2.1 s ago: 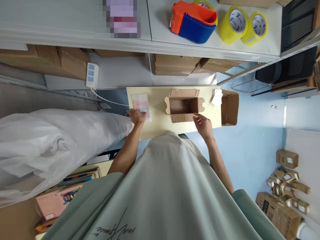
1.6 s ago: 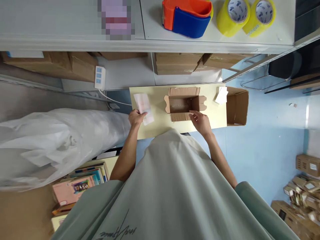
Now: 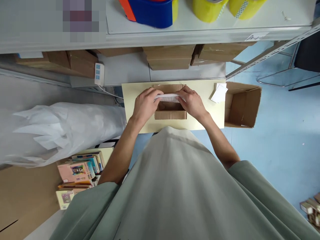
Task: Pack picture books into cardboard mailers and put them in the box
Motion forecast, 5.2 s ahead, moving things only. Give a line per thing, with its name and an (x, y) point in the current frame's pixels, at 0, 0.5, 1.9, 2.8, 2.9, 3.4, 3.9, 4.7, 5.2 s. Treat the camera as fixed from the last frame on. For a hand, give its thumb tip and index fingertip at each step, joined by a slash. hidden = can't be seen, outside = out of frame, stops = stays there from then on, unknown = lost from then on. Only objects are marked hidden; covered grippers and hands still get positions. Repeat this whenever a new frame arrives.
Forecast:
small cardboard mailer with white label: (170, 108) (170, 108) (170, 108) (169, 102) (169, 102) (169, 99) (170, 97) (170, 102) (168, 109)
left hand: (159, 98)/(164, 95) (158, 99)/(162, 96) (145, 106)/(148, 99) (162, 117)/(161, 106) (161, 121)/(161, 108) (157, 115)/(160, 109) (159, 101)/(151, 81) (158, 104)/(159, 99) (155, 111)/(156, 106)
right hand: (178, 96)/(174, 94) (182, 97)/(178, 94) (197, 103)/(194, 97) (180, 116)/(181, 107) (182, 121)/(181, 109) (181, 116)/(180, 108) (180, 100)/(184, 92) (184, 104)/(182, 99) (182, 110)/(181, 100)

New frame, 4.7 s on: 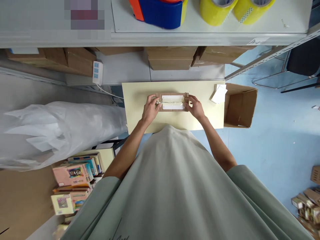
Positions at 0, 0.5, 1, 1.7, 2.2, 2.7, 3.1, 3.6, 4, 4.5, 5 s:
small cardboard mailer with white label: (173, 102) (171, 109) (171, 110) (171, 109) stops
orange and blue tape dispenser: (158, 12) (158, 12) (158, 12) (158, 12) (158, 12) (160, 3) (158, 36) (157, 102) (159, 111) (146, 113) (150, 116)
left hand: (159, 104)/(161, 99) (156, 111)/(158, 106) (157, 111)/(158, 106) (156, 111)/(158, 107) (135, 66)/(137, 57) (109, 71)/(117, 64) (109, 86)/(116, 79) (113, 108)/(115, 98) (124, 118)/(125, 109) (119, 120)/(125, 113) (131, 120)/(132, 115)
right hand: (185, 104)/(183, 99) (184, 111)/(182, 101) (183, 111)/(180, 106) (183, 111)/(181, 109) (162, 41)/(166, 15) (155, 17)/outside (151, 53)/(167, 31) (148, 113)/(164, 106) (151, 122)/(163, 106) (150, 124)/(160, 105) (152, 126)/(158, 108)

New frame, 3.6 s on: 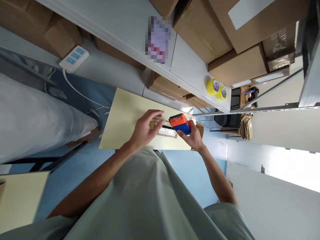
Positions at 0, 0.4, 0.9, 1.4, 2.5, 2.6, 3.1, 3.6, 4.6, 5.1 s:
small cardboard mailer with white label: (166, 130) (166, 130) (166, 130) (166, 130) (166, 130) (166, 130) (159, 127) (160, 128) (162, 129) (163, 129)
orange and blue tape dispenser: (181, 123) (175, 130) (172, 130) (169, 132) (174, 141) (181, 138) (169, 128) (167, 128) (174, 130) (179, 131)
left hand: (164, 121)/(165, 114) (166, 131)/(167, 124) (164, 131)/(164, 127) (160, 133)/(160, 128) (157, 131)/(156, 134) (150, 126)/(146, 129) (154, 121)/(149, 126) unknown
right hand: (175, 130)/(185, 127) (170, 137)/(178, 127) (168, 139)/(175, 125) (165, 141)/(172, 127) (170, 144)/(182, 143) (174, 139)/(187, 141) (162, 127)/(175, 130) (163, 127)/(174, 130) (170, 131)/(180, 131) (176, 131)/(185, 132)

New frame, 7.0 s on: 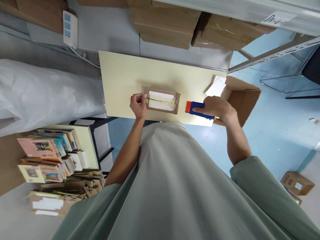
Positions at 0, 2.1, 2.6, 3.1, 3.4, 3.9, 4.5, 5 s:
small cardboard mailer with white label: (161, 101) (144, 97) (149, 100) (151, 92) stops
orange and blue tape dispenser: (198, 110) (170, 102) (172, 125) (177, 124) (179, 124) (182, 125) (176, 126) (182, 119)
left hand: (144, 94)/(142, 96) (130, 100)/(131, 99) (138, 108)/(136, 108) unknown
right hand: (193, 110)/(204, 113) (165, 99)/(166, 104) (169, 125)/(171, 126) (173, 127)/(181, 123) (175, 130)/(182, 123) (179, 132)/(183, 121) (174, 132)/(180, 122) (177, 125)/(185, 117)

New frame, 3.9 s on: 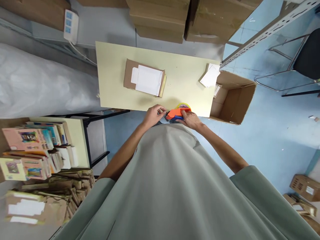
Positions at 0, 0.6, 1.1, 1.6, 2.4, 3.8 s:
orange and blue tape dispenser: (178, 114) (171, 114) (178, 109) (176, 103) (172, 102) (167, 104)
left hand: (167, 111)/(165, 111) (158, 110)/(157, 111) (152, 103)/(153, 104) (151, 96)/(152, 96) (149, 87)/(151, 91) (158, 81)/(134, 71)
right hand: (175, 120)/(179, 111) (170, 120)/(175, 111) (172, 114)/(181, 107) (169, 106)/(177, 104) (167, 106)/(171, 103) (169, 109)/(167, 107)

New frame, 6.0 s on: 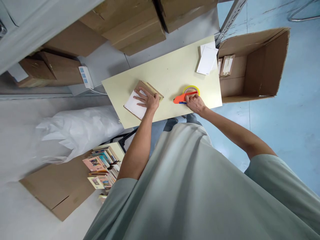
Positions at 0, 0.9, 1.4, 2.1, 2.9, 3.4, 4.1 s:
small cardboard mailer with white label: (142, 100) (143, 104) (142, 103) (143, 103) (140, 102) (135, 107) (135, 107)
orange and blue tape dispenser: (186, 96) (172, 104) (168, 110) (172, 91) (170, 90) (115, 49) outside
left hand: (158, 95)/(141, 86) (162, 108)/(154, 94) (158, 113)/(159, 104) (160, 114)/(160, 104) (159, 107)/(159, 102) (115, 79)/(107, 60) outside
right hand: (188, 101)/(186, 97) (174, 107)/(173, 107) (171, 114)/(167, 111) (173, 97)/(171, 93) (166, 96)/(174, 92) (117, 64)/(133, 53) outside

